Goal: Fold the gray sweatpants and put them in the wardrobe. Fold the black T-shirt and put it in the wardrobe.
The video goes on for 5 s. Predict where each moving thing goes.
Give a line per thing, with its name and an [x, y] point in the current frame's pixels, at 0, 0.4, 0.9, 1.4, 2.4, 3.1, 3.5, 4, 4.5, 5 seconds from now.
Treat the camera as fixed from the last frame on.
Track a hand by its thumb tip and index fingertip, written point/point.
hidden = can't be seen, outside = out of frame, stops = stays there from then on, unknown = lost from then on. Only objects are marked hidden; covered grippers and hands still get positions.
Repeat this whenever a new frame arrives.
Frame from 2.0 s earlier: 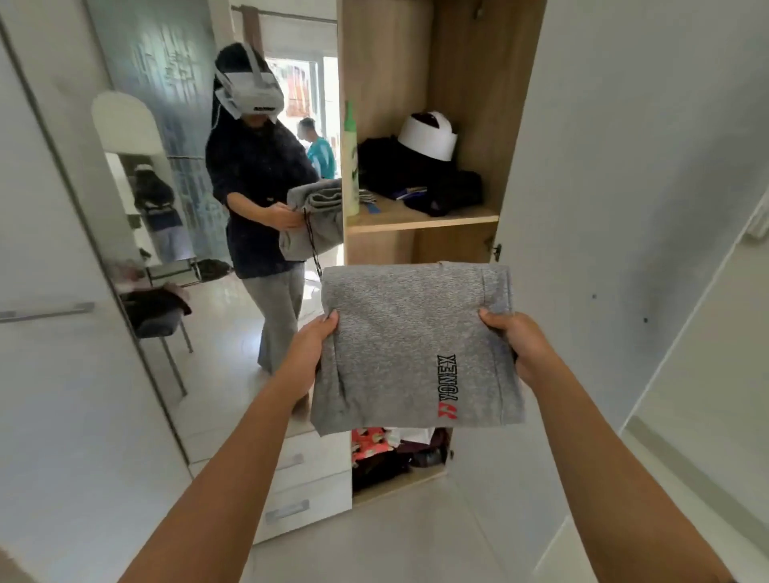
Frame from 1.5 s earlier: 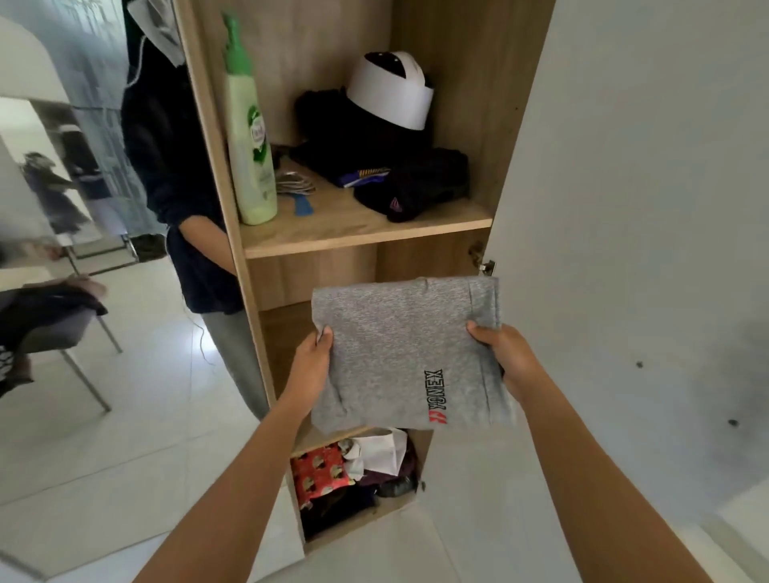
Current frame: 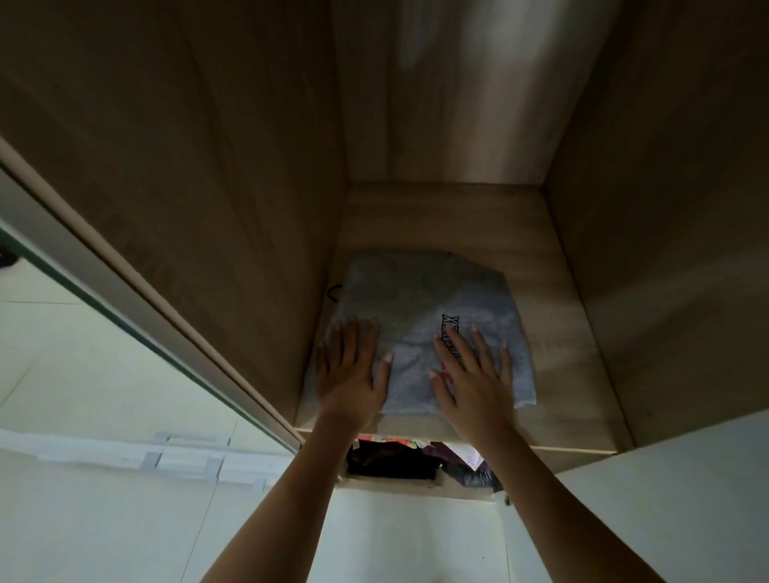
gray sweatpants: [423, 329] [414, 273] [406, 232] [405, 230] [386, 213] [386, 213] [386, 213] hidden hidden hidden
left hand: [387, 352]/[370, 330] [384, 294]/[369, 279] [391, 256]/[375, 236] [390, 261]/[373, 247] [392, 300]/[390, 270] unknown
right hand: [432, 368]/[437, 345] [423, 306]/[428, 284] [410, 252]/[417, 236] [421, 259]/[429, 257] [454, 315]/[453, 281] unknown

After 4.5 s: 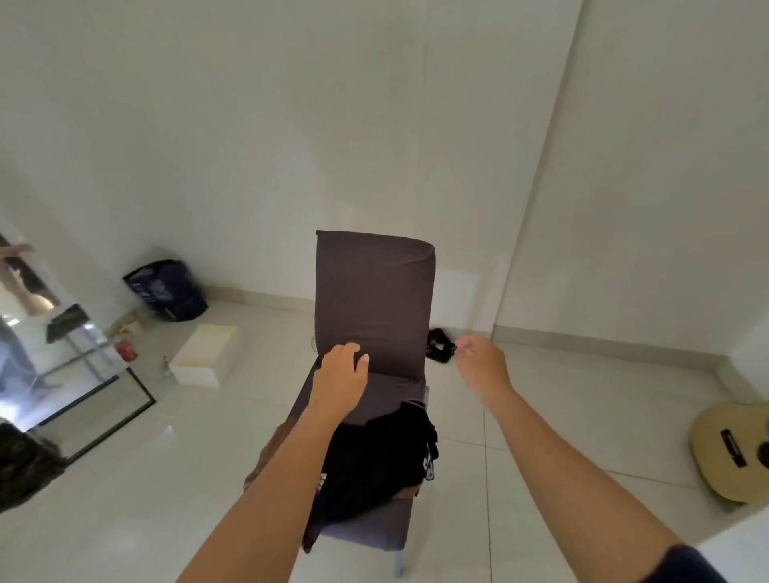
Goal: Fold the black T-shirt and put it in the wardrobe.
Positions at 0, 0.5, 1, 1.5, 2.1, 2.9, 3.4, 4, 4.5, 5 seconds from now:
black T-shirt with cat print: [375, 463] [375, 463] [375, 463] [378, 471] [377, 431] [360, 288] [348, 250] [330, 260] [360, 273] [342, 282]
left hand: [365, 354]/[358, 346] [366, 321]/[363, 320] [395, 374]/[394, 383] [419, 418]/[424, 416] [399, 373]/[400, 379] [361, 248]/[368, 253] [386, 161]/[400, 168] [361, 182]/[378, 200] [380, 218]/[391, 217] [358, 206]/[364, 227]
right hand: [465, 353]/[455, 346] [441, 336]/[436, 336] [439, 408]/[440, 413] [422, 430]/[420, 436] [426, 402]/[422, 402] [372, 242]/[365, 251] [400, 213]/[434, 181] [398, 188]/[407, 185] [406, 210]/[421, 197] [389, 193]/[391, 223]

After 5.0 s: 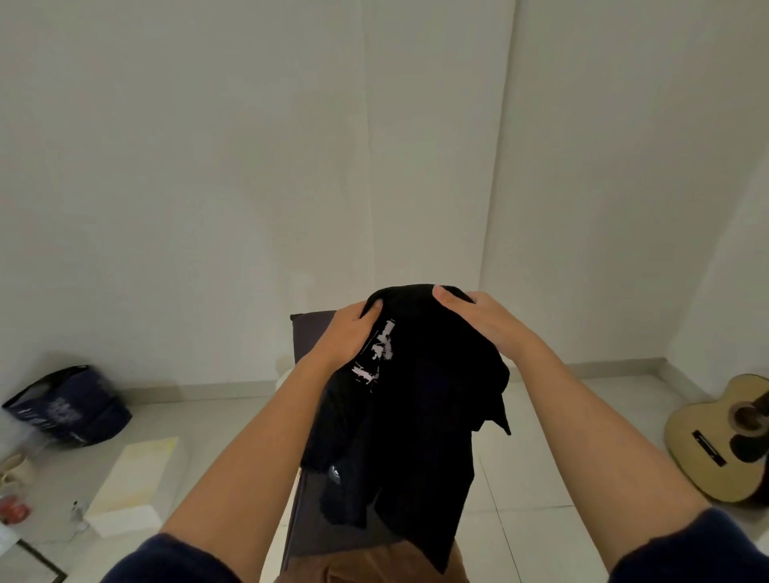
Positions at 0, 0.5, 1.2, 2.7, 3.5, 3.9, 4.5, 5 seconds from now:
black T-shirt with cat print: [415, 415] [418, 423] [393, 447] [288, 529] [124, 561] outside outside outside
left hand: [380, 298]/[388, 320] [389, 332]/[387, 351] [336, 380]/[335, 380] [371, 363]/[375, 369] [241, 303]/[243, 308] [207, 320]/[172, 348] [183, 416]/[168, 444] [145, 440]/[135, 415]
right hand: [435, 285]/[429, 315] [438, 285]/[460, 297] [445, 354]/[454, 359] [389, 284]/[402, 299] [253, 383]/[260, 383] [314, 298]/[292, 300] [316, 393]/[329, 372] [354, 425]/[347, 392]

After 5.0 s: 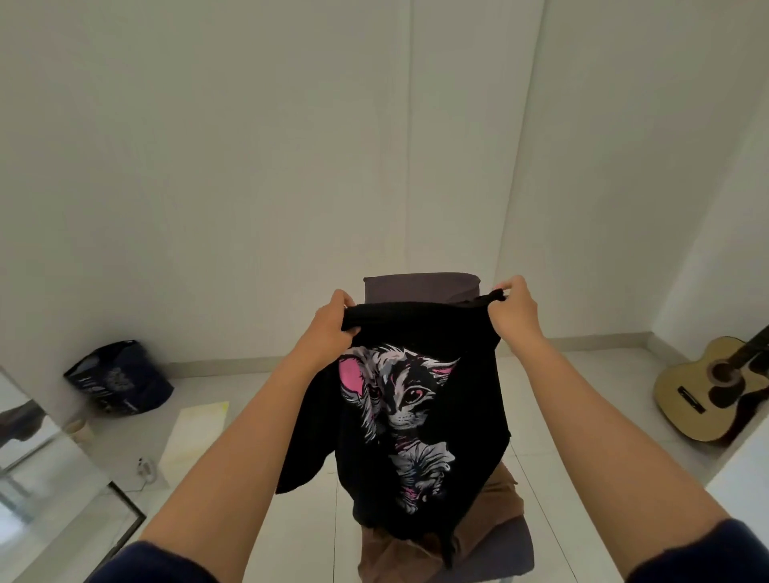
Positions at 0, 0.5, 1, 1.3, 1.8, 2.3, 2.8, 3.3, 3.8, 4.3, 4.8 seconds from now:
black T-shirt with cat print: [411, 409] [426, 411] [439, 438] [375, 471] [293, 555] [432, 512] [450, 443] [438, 450] [433, 460] [431, 478] [433, 484]
left hand: [356, 327]/[351, 310] [316, 292]/[321, 303] [306, 314]/[311, 310] [196, 367]/[204, 367] [129, 454]/[131, 461] [343, 449]/[337, 455] [363, 391]/[366, 395] [366, 405]/[369, 407] [389, 429]/[377, 425] [391, 451]/[380, 441] [386, 507]/[378, 521]
right hand: [504, 308]/[494, 291] [484, 277]/[497, 302] [501, 281]/[519, 311] [399, 426]/[410, 421] [376, 495]/[369, 493] [527, 450]/[516, 449] [530, 386]/[526, 389] [486, 395]/[487, 398] [478, 427]/[484, 420] [482, 460]/[491, 455] [502, 517]/[505, 526]

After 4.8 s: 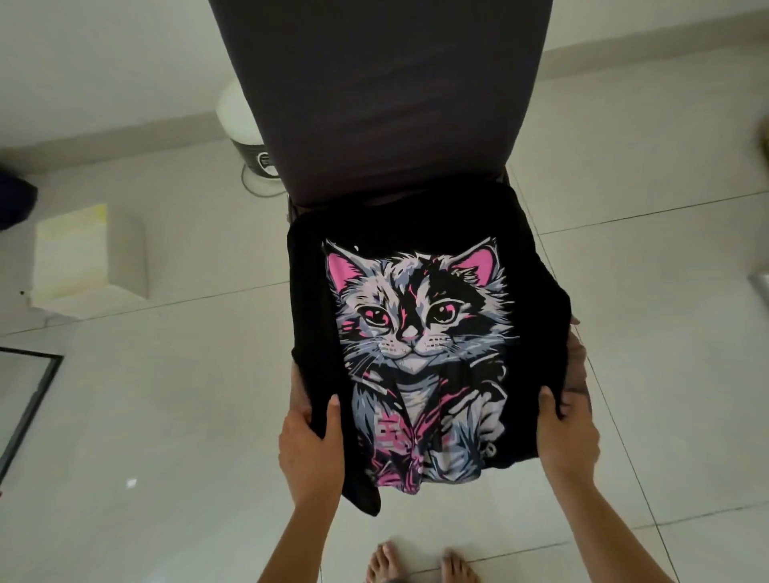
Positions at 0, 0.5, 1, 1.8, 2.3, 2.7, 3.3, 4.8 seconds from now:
black T-shirt with cat print: [421, 343] [426, 364] [426, 356] [425, 353] [422, 336] [420, 312] [430, 312] [404, 332]
left hand: [330, 396]/[318, 415] [246, 413]/[252, 423] [279, 419]/[284, 426] [301, 417]/[286, 408] [393, 278]/[371, 248] [361, 229]/[355, 213] [400, 276]/[419, 259] [296, 298]/[302, 265]
right hand: [548, 390]/[552, 403] [634, 396]/[632, 392] [607, 391]/[597, 399] [579, 396]/[592, 382] [446, 269]/[451, 247] [407, 215]/[419, 189] [438, 261]/[458, 245] [329, 483]/[314, 467]

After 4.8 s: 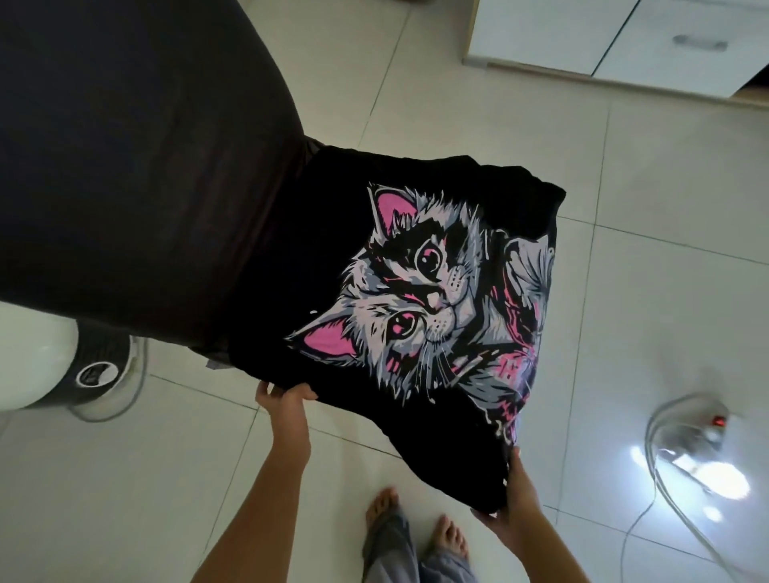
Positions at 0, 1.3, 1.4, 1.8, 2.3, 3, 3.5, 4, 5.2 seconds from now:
black T-shirt with cat print: [402, 307] [408, 315] [408, 312] [418, 278] [432, 254] [419, 259] [405, 245] [405, 250] [434, 240]
left hand: [312, 398]/[275, 376] [251, 393]/[268, 383] [241, 373]/[262, 357] [272, 258]/[279, 261] [304, 211]/[308, 216] [310, 283]/[295, 274] [304, 197]/[321, 239] [321, 231]/[310, 238] [461, 165]/[449, 149]
right hand: [508, 443]/[482, 456] [557, 471]/[544, 468] [568, 461]/[556, 457] [606, 387]/[605, 390] [600, 321]/[610, 330] [470, 332]/[477, 303] [381, 239]/[387, 265] [377, 256]/[376, 254] [492, 191]/[512, 170]

